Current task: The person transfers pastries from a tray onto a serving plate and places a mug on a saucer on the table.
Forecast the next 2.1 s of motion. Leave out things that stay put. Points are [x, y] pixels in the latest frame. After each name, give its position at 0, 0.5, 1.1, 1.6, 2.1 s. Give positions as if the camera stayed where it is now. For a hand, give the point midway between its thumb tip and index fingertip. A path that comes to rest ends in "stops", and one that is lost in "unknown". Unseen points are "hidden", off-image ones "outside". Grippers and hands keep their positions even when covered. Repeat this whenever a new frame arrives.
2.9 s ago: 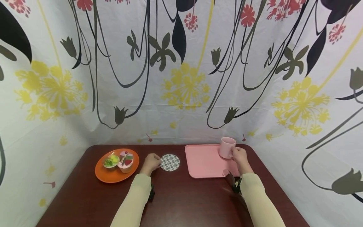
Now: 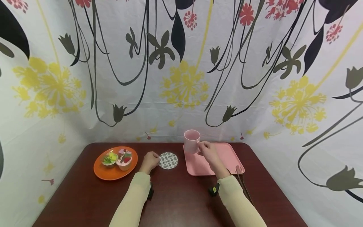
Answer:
pink mug: [192, 141] [184, 146] [175, 149] [171, 153] [169, 154]
right hand: [202, 146] [194, 151] [186, 154] [181, 157] [178, 157]

